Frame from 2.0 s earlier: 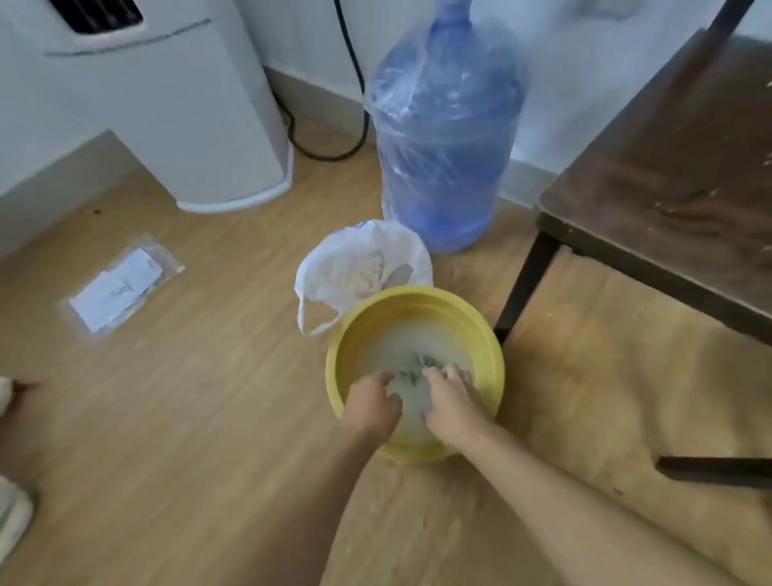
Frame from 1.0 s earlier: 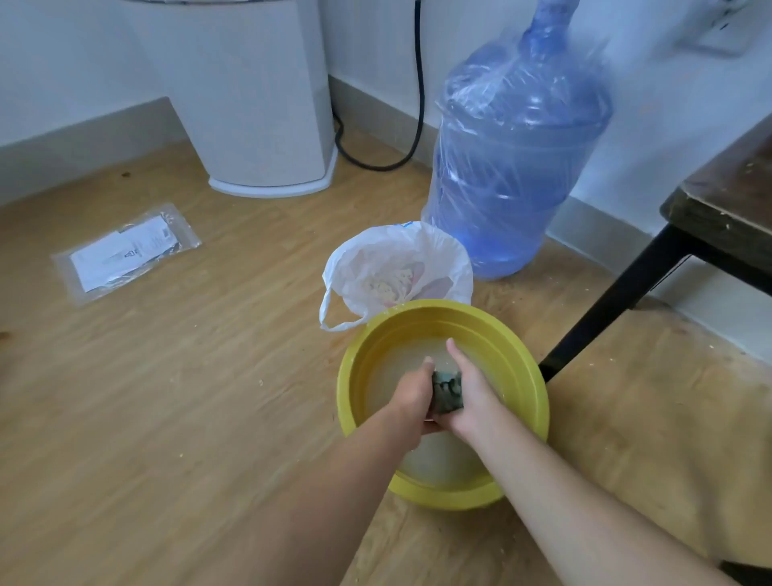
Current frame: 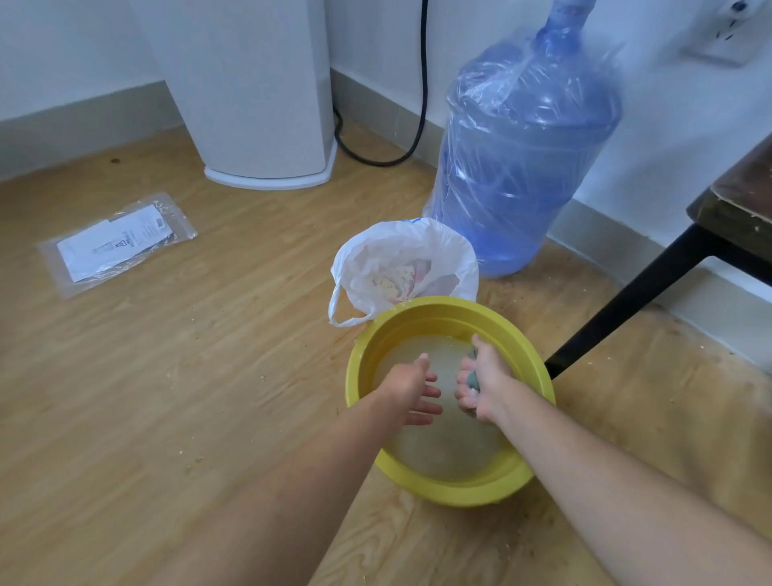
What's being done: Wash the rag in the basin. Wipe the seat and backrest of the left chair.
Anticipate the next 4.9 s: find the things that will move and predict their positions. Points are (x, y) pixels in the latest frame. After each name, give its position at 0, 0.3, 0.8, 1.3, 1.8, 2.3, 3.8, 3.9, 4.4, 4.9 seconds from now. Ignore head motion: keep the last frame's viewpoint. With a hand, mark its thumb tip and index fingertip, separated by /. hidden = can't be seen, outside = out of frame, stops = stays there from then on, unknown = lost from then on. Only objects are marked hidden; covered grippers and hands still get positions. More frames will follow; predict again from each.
small green rag: (473, 379) (463, 379) (451, 362) (478, 359) (494, 345) outside outside outside outside outside
left hand: (423, 357)/(436, 381) (453, 365)/(445, 375) (442, 358)/(445, 354) (429, 335)/(442, 331) (469, 288)/(467, 296) outside/(752, 137) outside outside outside outside
right hand: (474, 337)/(471, 368) (461, 341)/(455, 359) (443, 325)/(434, 349) (472, 320)/(472, 351) (495, 341)/(484, 322) outside outside outside outside outside

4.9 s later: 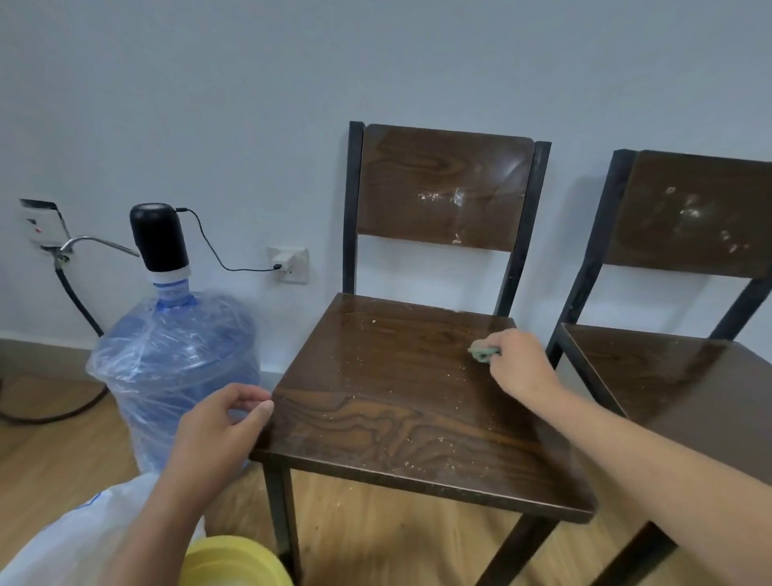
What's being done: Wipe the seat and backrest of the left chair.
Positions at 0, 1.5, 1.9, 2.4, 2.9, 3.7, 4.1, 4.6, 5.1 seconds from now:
small green rag: (484, 350) (313, 413) (306, 390) (357, 457) (331, 464) (472, 383) (500, 493) (514, 355) (550, 433)
left hand: (272, 402)/(276, 399) (242, 414)/(249, 403) (235, 418)/(246, 405) (239, 416)/(255, 405) (245, 404)/(258, 397) (279, 404)/(295, 396) (304, 402)/(320, 389) (322, 390)/(339, 379) (309, 388)/(330, 384)
right hand: (497, 356)/(480, 341) (335, 415)/(294, 397) (296, 372)/(289, 372) (359, 437)/(331, 462) (344, 446)/(314, 469) (477, 363)/(453, 367) (510, 470)/(480, 493) (529, 357)/(501, 348) (546, 431)/(520, 407)

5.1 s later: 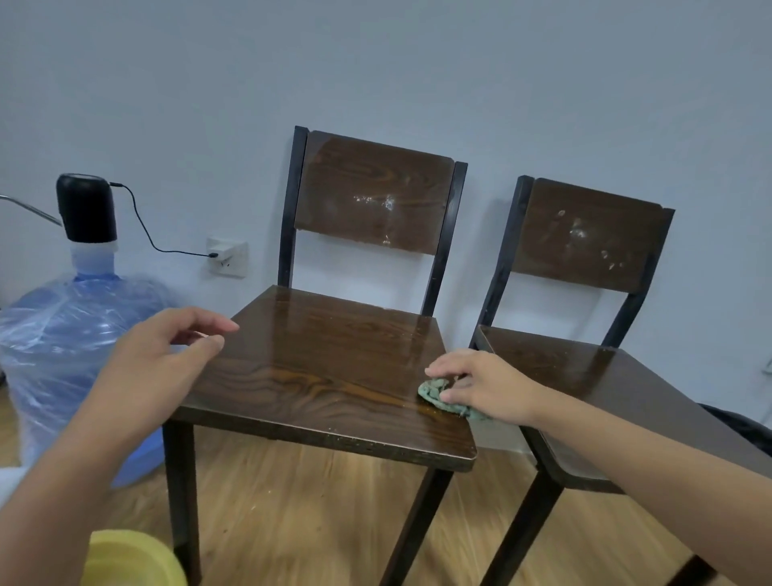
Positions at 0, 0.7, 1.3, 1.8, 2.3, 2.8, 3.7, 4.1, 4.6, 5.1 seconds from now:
small green rag: (445, 396) (418, 376) (334, 370) (152, 368) (303, 329) (385, 298) (408, 156) (421, 179) (351, 218) (383, 163)
left hand: (215, 332)/(237, 329) (196, 357)/(215, 354) (160, 344)/(181, 339) (70, 325)/(95, 312) (224, 214)/(229, 226) (310, 151)/(294, 163) (309, 157)/(305, 169) (307, 157)/(303, 170) (307, 157)/(301, 171) (306, 155)/(295, 167)
right hand: (441, 394)/(422, 375) (408, 359)/(407, 349) (326, 340)/(322, 333) (159, 368)/(148, 367) (317, 341)/(294, 336) (393, 311)/(378, 303) (412, 176)/(406, 172) (429, 193)/(423, 193) (371, 231)/(366, 231) (390, 187)/(385, 184)

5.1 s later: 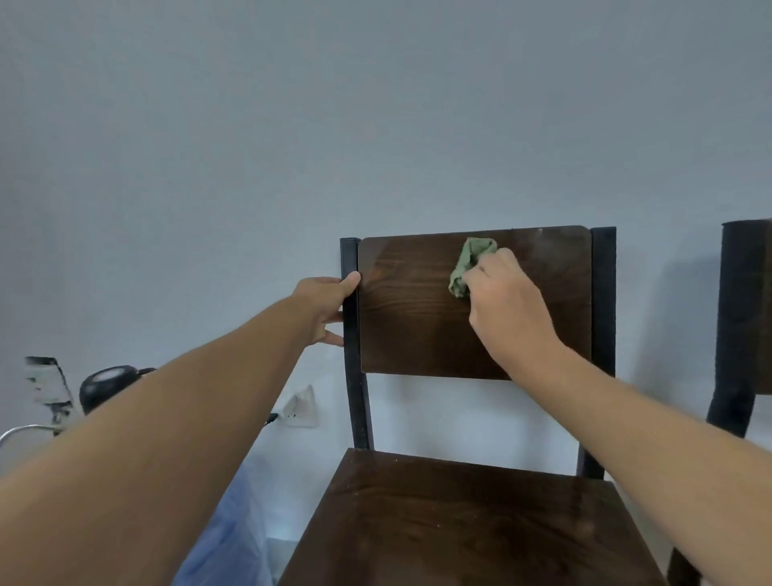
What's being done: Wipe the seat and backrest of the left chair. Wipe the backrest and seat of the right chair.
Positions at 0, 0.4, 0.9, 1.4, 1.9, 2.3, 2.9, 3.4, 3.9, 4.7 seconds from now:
small green rag: (470, 263) (365, 239) (549, 258) (582, 387) outside outside outside outside outside outside
left hand: (359, 275)/(350, 286) (360, 277)/(351, 285) (360, 279)/(355, 287) (445, 379)/(412, 353) (766, 268)/(735, 276) (733, 278)/(727, 292) (733, 279)/(726, 289) (733, 280)/(729, 288) (729, 283)/(736, 297) (733, 282)/(722, 289)
right hand: (489, 297)/(480, 294) (376, 268)/(373, 266) (578, 288)/(559, 282) (618, 427)/(607, 419) outside outside outside outside outside outside

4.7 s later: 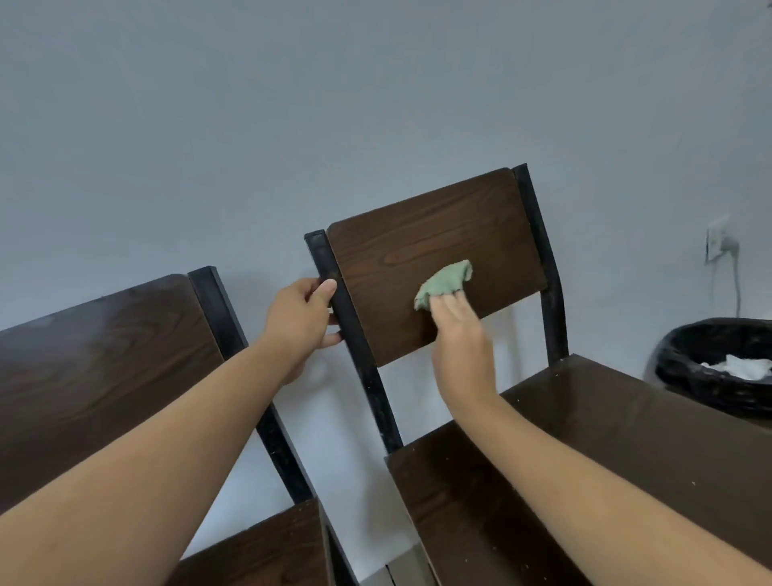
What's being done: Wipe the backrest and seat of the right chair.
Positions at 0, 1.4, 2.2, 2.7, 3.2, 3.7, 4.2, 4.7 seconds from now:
small green rag: (443, 284) (567, 359) (364, 493) (424, 460) (607, 387) outside (712, 408) outside
left hand: (328, 283)/(337, 287) (397, 441)/(392, 452) (352, 451)/(352, 464) (369, 447)/(373, 460) (391, 480)/(392, 487) (404, 520)/(413, 535) (452, 578)/(456, 520) outside/(436, 548)
right hand: (435, 331)/(430, 300) (580, 367)/(578, 358) (377, 483)/(367, 479) (435, 465)/(428, 458) (613, 393)/(618, 397) outside/(402, 585) (737, 420)/(717, 415) outside

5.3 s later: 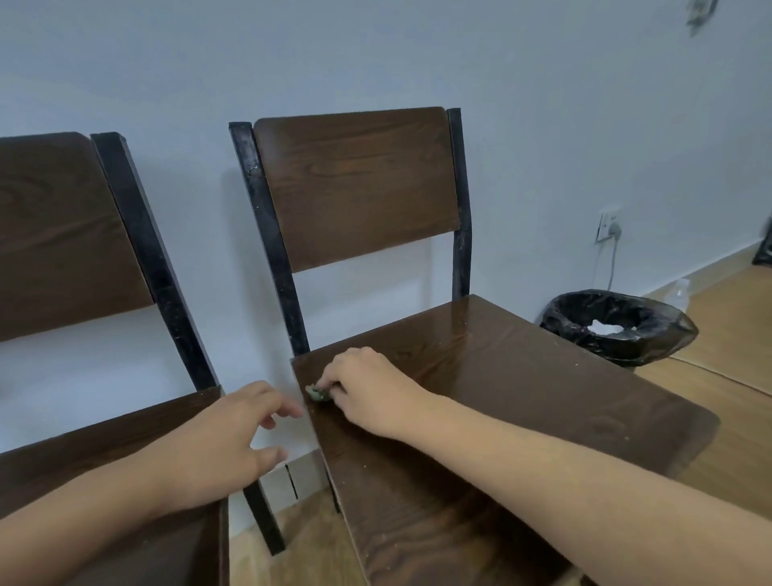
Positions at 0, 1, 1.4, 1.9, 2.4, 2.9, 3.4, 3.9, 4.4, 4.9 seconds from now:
small green rag: (318, 393) (370, 400) (514, 281) (392, 365) (409, 337) outside (551, 370) (345, 579) (617, 410) (512, 467)
left hand: (296, 444)/(312, 412) (306, 437)/(319, 414) (281, 429)/(297, 408) (264, 458)/(283, 428) (251, 444)/(273, 418) (267, 529)/(297, 489) (285, 538)/(325, 466) (293, 538)/(321, 468) (309, 533)/(344, 477) (304, 548)/(347, 495)
right hand: (338, 383)/(323, 378) (378, 394)/(361, 389) (526, 285)/(521, 294) (405, 363)/(392, 360) (420, 337)/(408, 332) (434, 578)/(401, 571) (565, 384)/(550, 371) (392, 572)/(339, 567) (666, 435)/(629, 416) (544, 490)/(507, 478)

